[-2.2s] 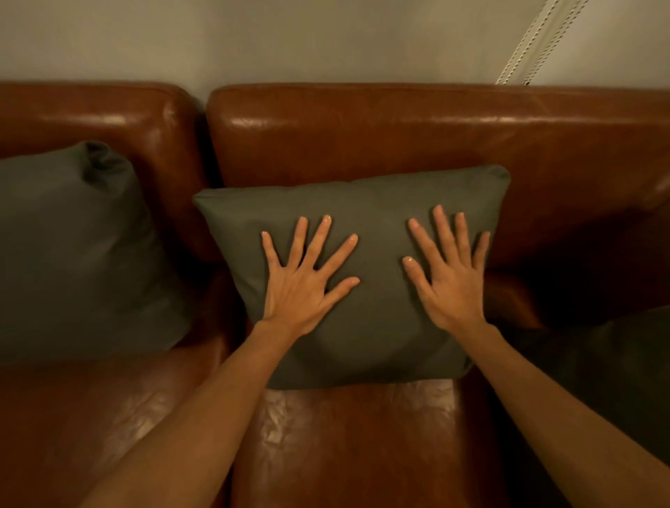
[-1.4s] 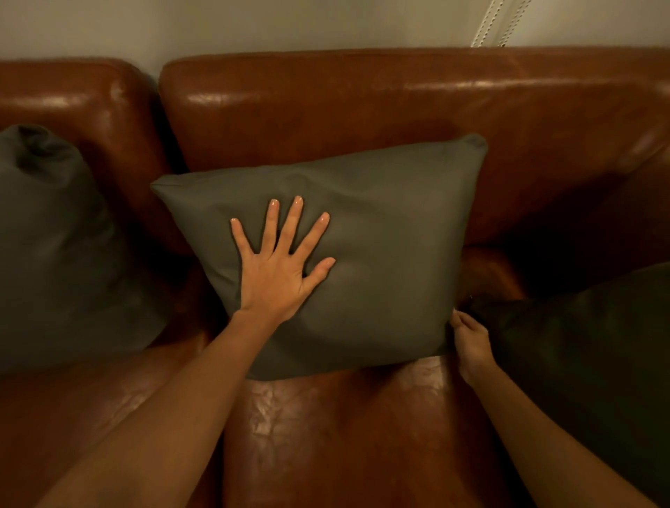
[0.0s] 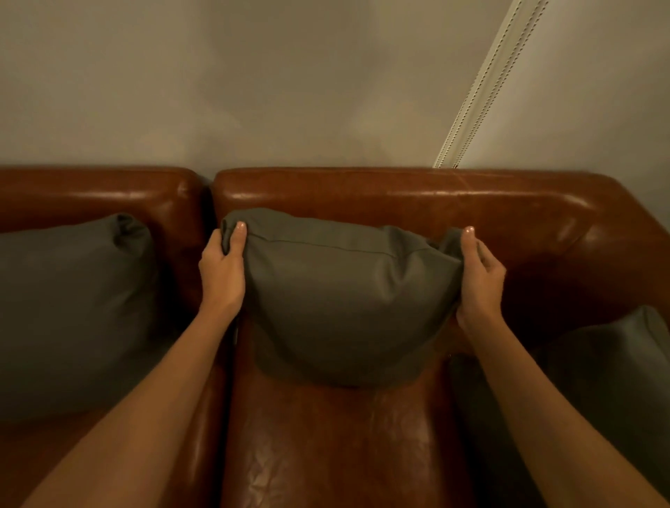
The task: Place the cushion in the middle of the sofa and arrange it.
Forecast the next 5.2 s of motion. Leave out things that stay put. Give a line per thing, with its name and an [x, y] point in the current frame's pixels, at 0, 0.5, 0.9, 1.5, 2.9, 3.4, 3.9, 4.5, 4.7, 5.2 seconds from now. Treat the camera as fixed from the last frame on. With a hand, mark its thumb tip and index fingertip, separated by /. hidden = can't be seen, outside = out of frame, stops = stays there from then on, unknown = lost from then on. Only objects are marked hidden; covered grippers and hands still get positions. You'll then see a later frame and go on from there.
gray-green zippered cushion: [348, 295] [348, 290] [341, 288] [336, 294] [339, 288] [339, 295] [342, 303] [299, 261] [312, 263] [320, 316]
left hand: [241, 223]/[248, 233] [222, 208]/[227, 201] [207, 203]/[221, 229] [332, 267]/[338, 236] [293, 244]/[282, 206] [333, 278]/[335, 245] [429, 231]/[397, 195] [272, 145]/[260, 165] [183, 176]/[202, 200] [196, 257]/[190, 264]
right hand: [468, 229]/[451, 233] [491, 222]/[466, 222] [490, 204]/[477, 233] [366, 252]/[362, 224] [401, 228]/[410, 202] [421, 285]/[441, 272] [420, 323]/[413, 327] [408, 259]/[400, 273] [394, 212]/[396, 222] [419, 253]/[438, 239]

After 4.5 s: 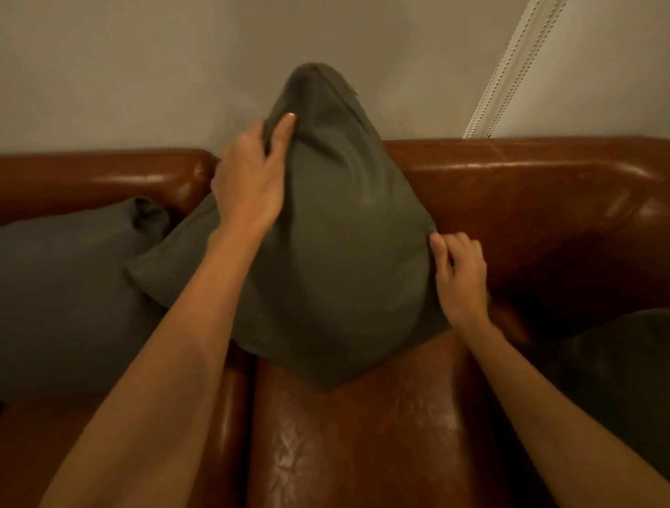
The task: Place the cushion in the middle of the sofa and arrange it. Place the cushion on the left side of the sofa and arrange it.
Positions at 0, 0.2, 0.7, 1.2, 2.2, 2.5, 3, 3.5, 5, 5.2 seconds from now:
gray-green zippered cushion: [319, 241] [338, 241] [346, 299] [365, 286] [375, 293] [374, 285] [378, 288] [374, 299] stops
gray-green zippered cushion: [63, 304] [63, 304] [63, 304] [63, 304] [63, 304] [63, 304] [63, 304] [63, 304] [97, 313] [96, 317]
left hand: [287, 112]/[275, 138] [194, 150]/[216, 177] [214, 239]/[209, 247] [238, 211]/[228, 232] [371, 300]/[382, 257] [363, 281]/[369, 239] [345, 279]/[345, 238] [274, 290]/[265, 251] [78, 289]/[74, 234] [77, 297]/[71, 240]
right hand: [437, 237]/[428, 253] [422, 183]/[425, 195] [449, 230]/[470, 215] [485, 207]/[487, 214] [397, 269]/[392, 236] [396, 254]/[391, 222] [407, 260]/[402, 225] [422, 249]/[431, 221] [136, 247]/[137, 249] [141, 263]/[137, 259]

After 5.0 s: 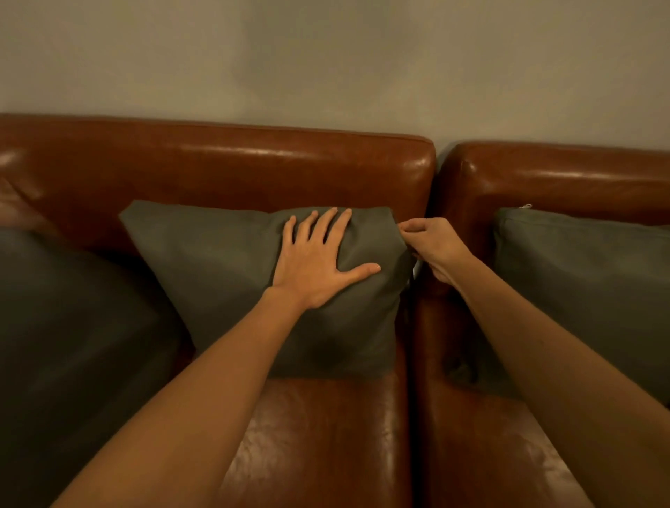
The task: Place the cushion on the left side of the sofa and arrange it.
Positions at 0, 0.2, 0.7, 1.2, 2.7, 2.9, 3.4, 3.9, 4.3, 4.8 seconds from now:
gray-green zippered cushion: [288, 288] [287, 291] [288, 291] [285, 290] [317, 282] [330, 289] [360, 295] [368, 289] [322, 248] [372, 278]
left hand: [375, 264]/[346, 209] [375, 273]/[348, 215] [380, 266]/[354, 215] [370, 251]/[343, 207] [174, 197]/[148, 195] [198, 215]/[203, 214] [204, 189]/[209, 174] [237, 199]/[250, 211] [146, 105]/[189, 135] [241, 189]/[237, 173]
right hand: [391, 229]/[386, 231] [394, 245]/[383, 241] [441, 207]/[437, 204] [406, 223]/[411, 209] [451, 213]/[456, 199] [441, 213]/[451, 190] [250, 196]/[263, 187] [278, 186]/[286, 170] [314, 97]/[319, 145] [464, 213]/[512, 179]

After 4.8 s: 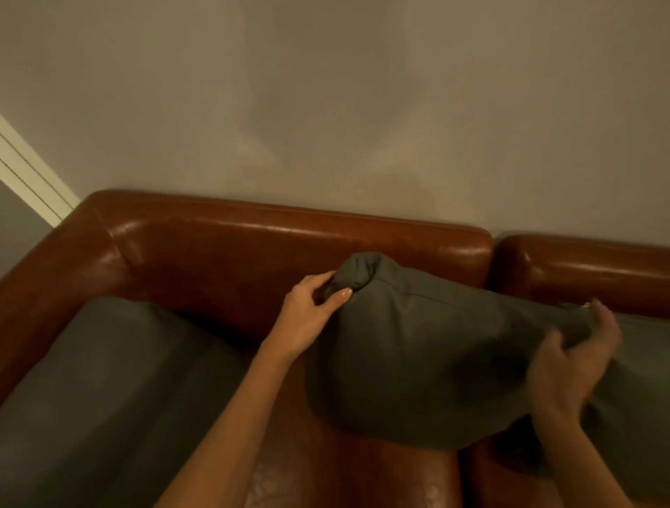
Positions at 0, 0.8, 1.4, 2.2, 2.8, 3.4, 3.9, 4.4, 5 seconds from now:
gray-green zippered cushion: [434, 356] [439, 361] [472, 358] [403, 344] [384, 364] [403, 365] [407, 367] [406, 365] [414, 365]
left hand: [350, 288]/[337, 267] [357, 266]/[352, 234] [297, 307]/[297, 303] [300, 282]/[297, 282] [290, 298]/[269, 290] [312, 295]/[326, 294] [339, 284]/[349, 295] [398, 336]/[357, 277] [400, 328]/[371, 287]
right hand: [550, 325]/[593, 301] [399, 274]/[392, 268] [616, 311]/[592, 305] [579, 360]/[569, 349] [298, 305]/[306, 281] [351, 286]/[352, 263] [362, 287]/[370, 279] [376, 264]/[395, 257] [378, 283]/[373, 259]

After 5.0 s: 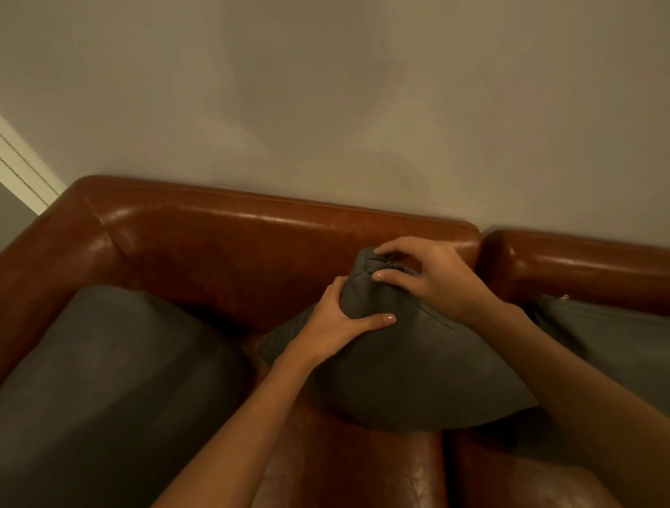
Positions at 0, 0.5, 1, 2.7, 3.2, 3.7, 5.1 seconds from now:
gray-green zippered cushion: [408, 351] [416, 351] [381, 343] [379, 332] [373, 328] [377, 333] [389, 318]
left hand: [396, 316]/[367, 278] [406, 274]/[387, 250] [315, 261]/[306, 258] [369, 339]/[373, 311] [318, 319]/[314, 287] [283, 343]/[269, 344] [379, 268]/[378, 236]
right hand: [376, 274]/[372, 251] [412, 252]/[411, 226] [444, 346]/[454, 315] [371, 340]/[377, 309] [418, 332]/[427, 303] [454, 381]/[458, 383] [422, 279]/[425, 250]

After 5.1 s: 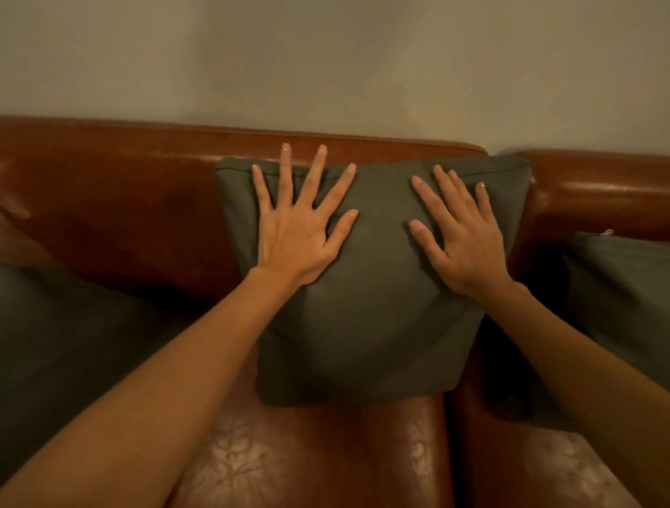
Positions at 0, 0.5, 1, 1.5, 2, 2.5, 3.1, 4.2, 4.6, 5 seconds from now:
gray-green zippered cushion: [368, 278] [375, 281] [369, 281] [367, 287] [368, 288] [383, 239] [380, 301] [354, 315] [359, 308] [361, 301]
left hand: [350, 209]/[346, 163] [331, 172]/[310, 140] [299, 172]/[266, 176] [292, 183]/[259, 184] [317, 167]/[291, 168] [281, 77]/[265, 101] [253, 213]/[231, 223] [231, 192]/[210, 208] [353, 287]/[357, 243] [350, 269]/[347, 224]
right hand: [411, 220]/[415, 180] [432, 193]/[430, 149] [456, 165]/[469, 186] [487, 171]/[500, 172] [500, 234]/[471, 242] [364, 83]/[406, 138] [286, 231]/[284, 201] [526, 203]/[507, 216] [397, 264]/[398, 229] [395, 256]/[397, 219]

